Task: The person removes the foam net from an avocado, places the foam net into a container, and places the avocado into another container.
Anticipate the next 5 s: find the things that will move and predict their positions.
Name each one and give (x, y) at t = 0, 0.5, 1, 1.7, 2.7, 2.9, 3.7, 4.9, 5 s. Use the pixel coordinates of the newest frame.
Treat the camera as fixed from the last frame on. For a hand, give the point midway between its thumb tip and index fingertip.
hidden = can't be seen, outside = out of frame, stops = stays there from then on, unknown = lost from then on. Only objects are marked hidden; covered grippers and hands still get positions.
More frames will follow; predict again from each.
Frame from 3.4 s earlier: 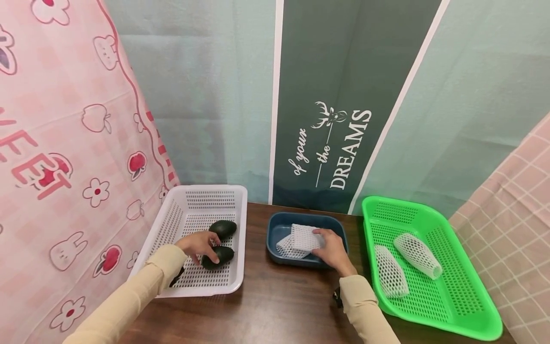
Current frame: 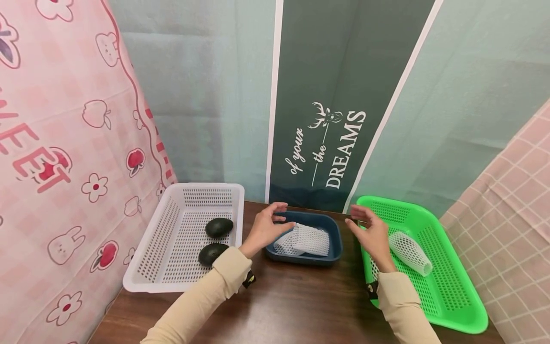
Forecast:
left hand: (297, 216) (313, 229) (323, 239) (331, 247) (354, 260) (356, 262) (369, 277) (382, 286) (383, 285)
right hand: (356, 214) (373, 218) (385, 221) (394, 227) (422, 228) (427, 229) (438, 230) (434, 238) (433, 239)

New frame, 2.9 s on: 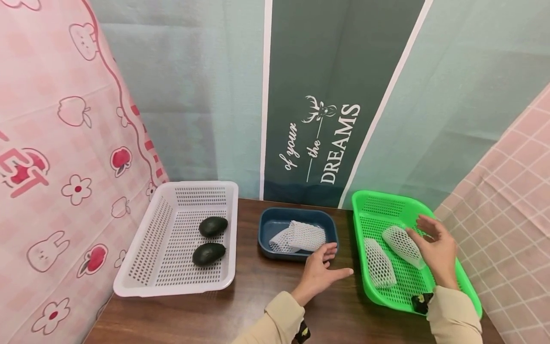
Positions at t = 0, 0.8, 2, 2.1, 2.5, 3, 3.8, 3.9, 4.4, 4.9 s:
left hand: (352, 259) (366, 273) (379, 282) (380, 281) unknown
right hand: (423, 224) (435, 224) (430, 232) (429, 233) (427, 237) (422, 242) (419, 248) stops

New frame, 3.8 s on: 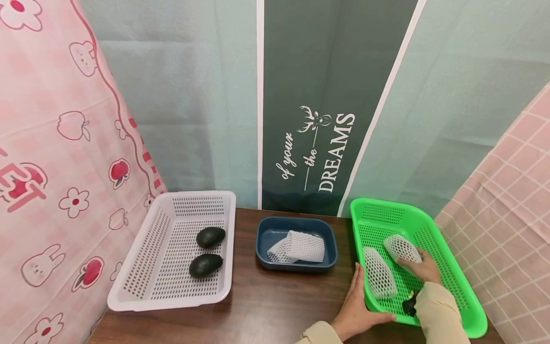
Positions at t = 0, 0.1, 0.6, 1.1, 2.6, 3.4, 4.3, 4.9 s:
dark green avocado: (403, 251) (404, 252) (403, 252) (402, 251) (405, 238) (405, 223) (393, 220) (382, 225)
white foam net: (404, 252) (404, 253) (404, 252) (403, 251) (405, 238) (405, 223) (393, 220) (381, 225)
right hand: (420, 256) (419, 257) (417, 256) (417, 255) (419, 240) (418, 225) (404, 223) (390, 227)

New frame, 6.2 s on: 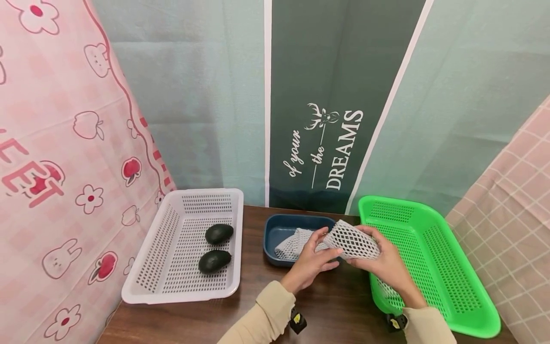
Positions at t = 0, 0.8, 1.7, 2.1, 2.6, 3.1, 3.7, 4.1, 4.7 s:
dark green avocado: (354, 242) (339, 250) (329, 247) (324, 253) (316, 257) (310, 269) (303, 286) (301, 291) (300, 296)
white foam net: (352, 241) (338, 250) (329, 247) (324, 253) (317, 258) (311, 270) (305, 286) (302, 292) (301, 297)
left hand: (341, 239) (334, 242) (321, 238) (314, 242) (305, 250) (300, 262) (293, 281) (291, 286) (289, 293)
right hand: (359, 245) (346, 253) (346, 244) (340, 248) (335, 254) (331, 267) (323, 283) (320, 289) (318, 295)

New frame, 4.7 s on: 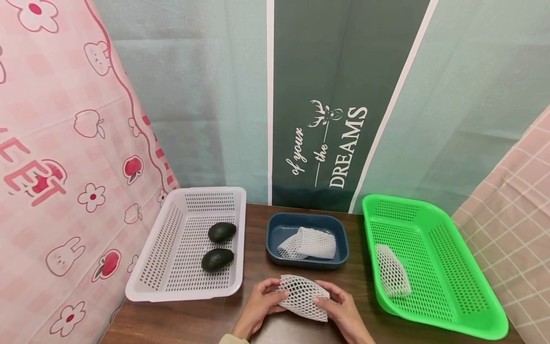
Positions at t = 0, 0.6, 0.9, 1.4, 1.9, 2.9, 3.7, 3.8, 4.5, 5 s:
dark green avocado: (302, 295) (300, 298) (298, 297) (300, 297) (299, 297) (289, 293) (275, 290) (276, 288) (276, 281) (240, 258)
white foam net: (303, 296) (302, 299) (299, 299) (304, 299) (304, 298) (311, 297) (321, 279) (322, 274) (329, 245) (324, 236)
left hand: (292, 292) (290, 295) (280, 296) (290, 299) (290, 298) (293, 295) (280, 292) (280, 291) (280, 283) (242, 260)
right hand: (321, 295) (318, 297) (319, 296) (320, 294) (319, 294) (336, 297) (350, 280) (351, 272) (355, 247) (348, 236)

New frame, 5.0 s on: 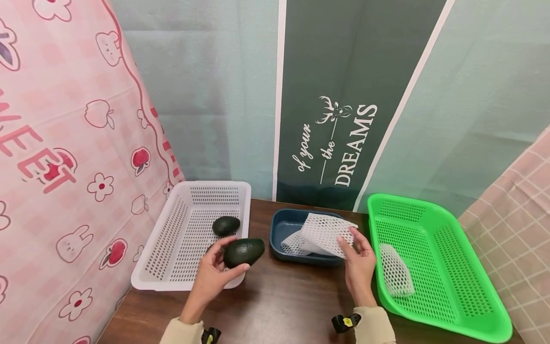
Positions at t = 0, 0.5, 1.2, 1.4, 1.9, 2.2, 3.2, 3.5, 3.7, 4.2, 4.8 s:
dark green avocado: (244, 252) (220, 231) (209, 207) (204, 201) (204, 197) (203, 199) (197, 218) (198, 221) (200, 223) stops
white foam net: (328, 234) (323, 231) (314, 229) (311, 228) (308, 231) (306, 231) (308, 228) (307, 230) (303, 232) (301, 234) (300, 236)
left hand: (247, 255) (222, 234) (210, 209) (206, 203) (205, 196) (205, 198) (200, 222) (201, 225) (203, 226) stops
right hand: (353, 234) (346, 230) (336, 226) (332, 227) (327, 228) (326, 229) (327, 222) (321, 227) (316, 231) (309, 237) (308, 240)

